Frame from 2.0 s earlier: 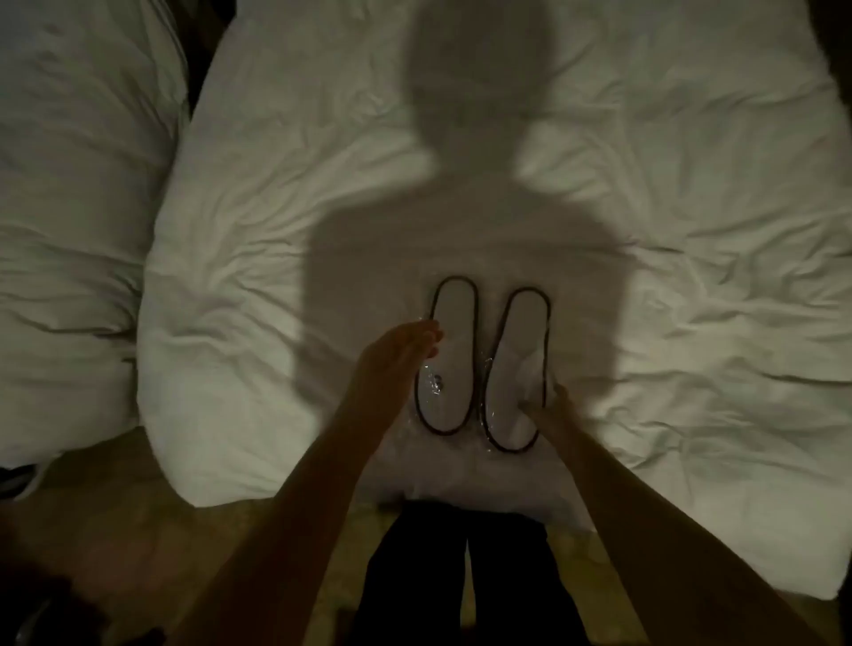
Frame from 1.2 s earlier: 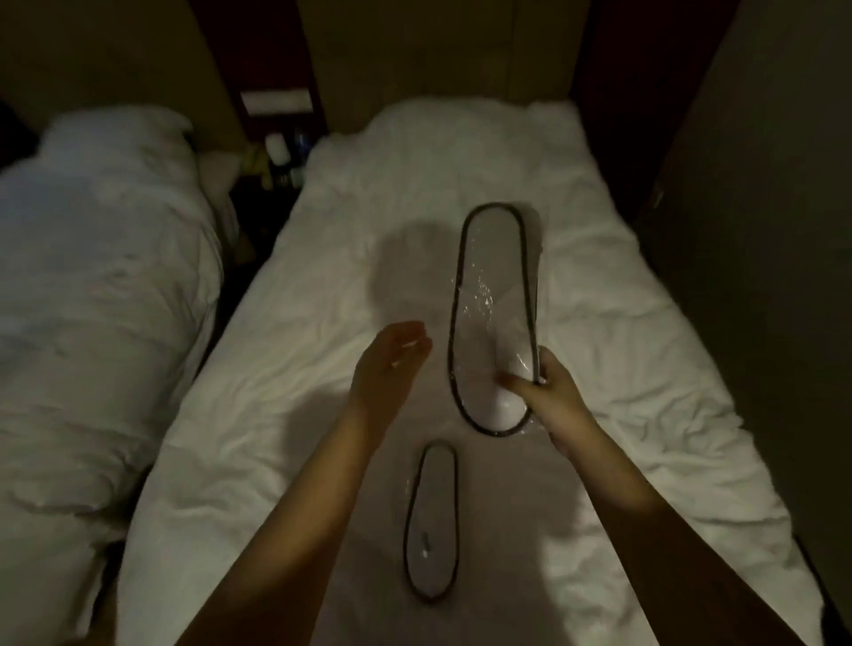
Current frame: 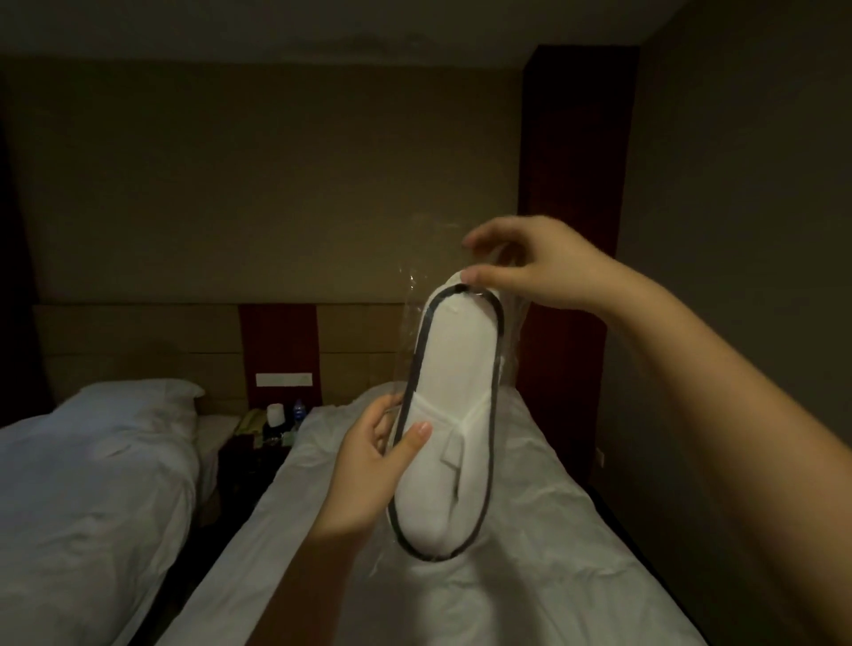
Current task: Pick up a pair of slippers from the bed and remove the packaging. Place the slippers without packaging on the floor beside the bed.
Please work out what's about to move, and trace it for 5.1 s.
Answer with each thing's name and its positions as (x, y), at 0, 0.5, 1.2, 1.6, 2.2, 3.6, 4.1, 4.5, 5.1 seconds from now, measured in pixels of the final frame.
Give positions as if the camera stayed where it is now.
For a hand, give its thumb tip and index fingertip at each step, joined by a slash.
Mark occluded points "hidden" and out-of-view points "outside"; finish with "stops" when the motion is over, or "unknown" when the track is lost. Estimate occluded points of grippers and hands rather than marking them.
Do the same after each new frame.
plain white slipper with dark trim: (447, 420) (413, 457) (448, 422) (467, 388) (436, 428) outside outside outside outside
clear plastic slipper bag: (450, 400) (418, 440) (443, 449) (438, 488) (407, 539) outside outside stops
left hand: (426, 428)/(417, 395) (390, 442)/(380, 407) (396, 461)/(390, 435) (407, 513)/(394, 450) (398, 475)/(399, 448) outside outside outside outside
right hand: (460, 273)/(459, 243) (456, 322)/(450, 318) (493, 288)/(487, 301) (495, 288)/(497, 284) (440, 375)/(454, 348) outside/(548, 641) outside outside outside

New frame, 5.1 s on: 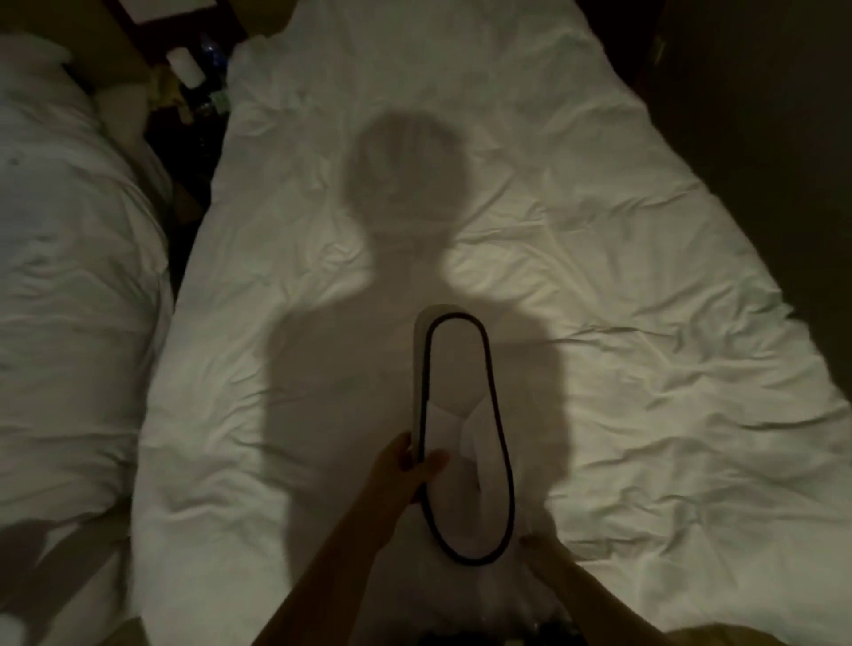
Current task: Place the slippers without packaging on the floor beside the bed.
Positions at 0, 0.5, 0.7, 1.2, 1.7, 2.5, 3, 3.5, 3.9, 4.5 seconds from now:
plain white slipper with dark trim: (465, 438) (499, 462) (598, 487) outside outside hidden hidden hidden outside outside
left hand: (445, 450)/(436, 433) (478, 469)/(474, 454) (562, 484)/(557, 452) outside outside outside outside outside outside outside
right hand: (516, 537)/(521, 525) (536, 442)/(520, 443) (600, 462)/(589, 453) outside outside outside unknown

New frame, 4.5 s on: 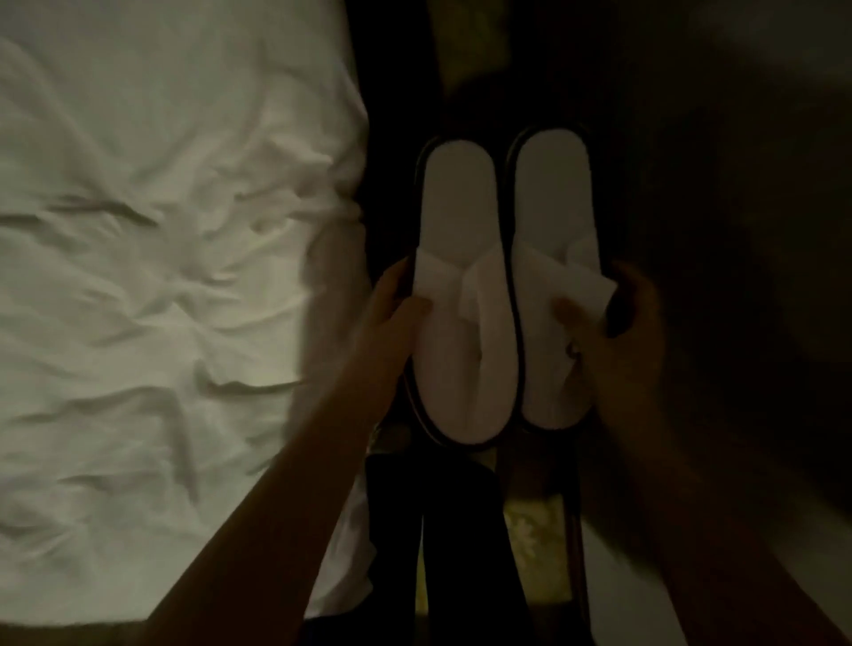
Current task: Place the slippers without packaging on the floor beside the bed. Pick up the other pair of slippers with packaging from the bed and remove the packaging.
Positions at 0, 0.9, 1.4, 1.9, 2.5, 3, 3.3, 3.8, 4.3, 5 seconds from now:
plain white slipper with dark trim: (462, 290) (424, 353) (418, 357) (409, 356) (413, 333) hidden hidden hidden hidden hidden
plain white slipper with dark trim: (556, 277) (464, 355) (451, 357) (442, 357) (450, 361) hidden hidden hidden hidden hidden
left hand: (425, 296)/(420, 253) (409, 354)/(400, 345) (405, 365)/(395, 355) (398, 362)/(390, 355) (451, 300)/(452, 297) unknown
right hand: (562, 293)/(619, 255) (473, 358)/(488, 349) (452, 367)/(476, 353) (437, 370)/(465, 352) (472, 310)/(486, 300) unknown

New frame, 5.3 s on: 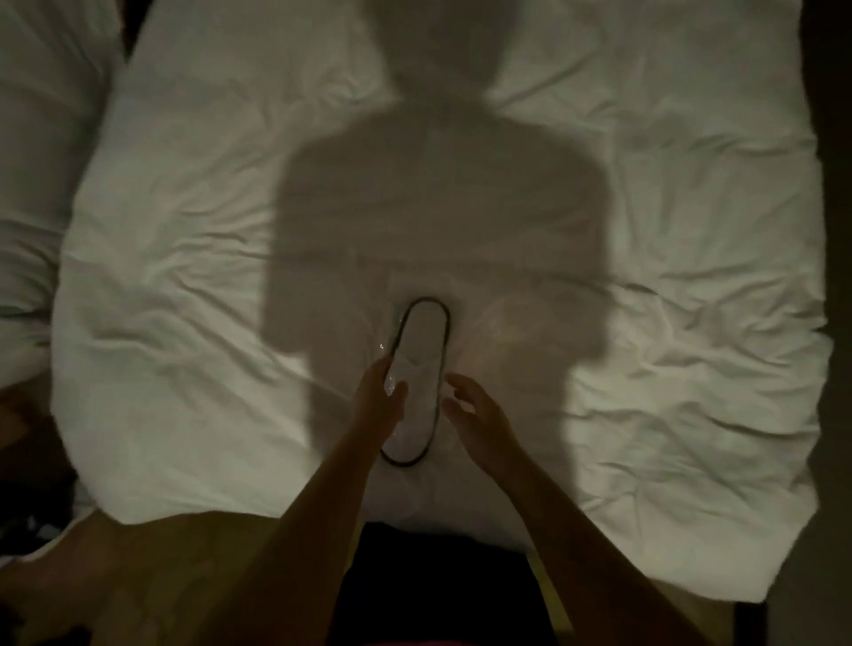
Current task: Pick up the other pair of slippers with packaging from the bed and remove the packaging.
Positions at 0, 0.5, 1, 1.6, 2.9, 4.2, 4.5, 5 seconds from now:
white slipper with logo: (417, 381) (421, 380) (464, 91) hidden hidden (503, 258) (578, 220) (572, 315)
clear plastic slipper bag: (486, 366) (514, 349) (513, 350) hidden hidden hidden hidden hidden
clear plastic slipper bag: (415, 376) (419, 373) (459, 58) hidden hidden (434, 493) (412, 442) (384, 455)
left hand: (402, 381)/(387, 358) (405, 385)/(395, 387) (418, 122)/(406, 126) unknown
right hand: (443, 397)/(444, 376) (471, 388)/(487, 371) outside unknown

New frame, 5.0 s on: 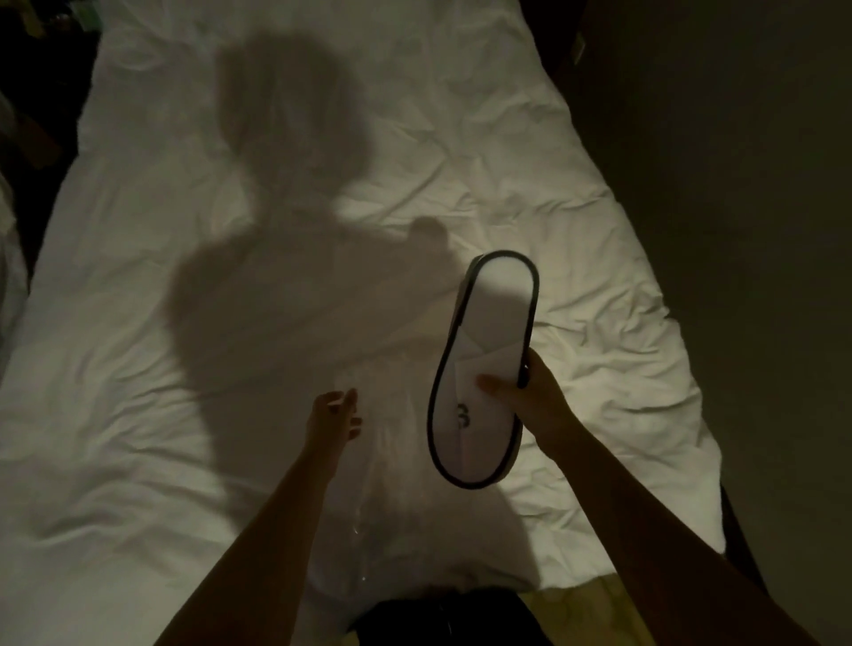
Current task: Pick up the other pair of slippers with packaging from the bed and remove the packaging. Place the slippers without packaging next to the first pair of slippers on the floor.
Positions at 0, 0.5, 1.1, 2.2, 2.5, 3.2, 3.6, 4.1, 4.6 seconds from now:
white slipper with logo: (483, 369) (456, 390) (433, 367) (449, 353) (427, 356) (357, 363) (306, 506) outside hidden
white slipper with logo: hidden hidden (372, 356) (353, 359) (358, 334) (475, 349) (434, 425) outside hidden
left hand: (355, 394)/(346, 397) (400, 382)/(416, 380) (360, 363)/(401, 352) (347, 366)/(355, 348) (395, 369)/(393, 359) (322, 371)/(330, 377) (262, 530)/(275, 531) outside unknown
right hand: (474, 379)/(492, 348) (450, 394)/(467, 362) (458, 331)/(440, 332) (457, 333)/(474, 306) (445, 325)/(446, 323) (502, 352)/(514, 294) (461, 407)/(457, 359) outside unknown

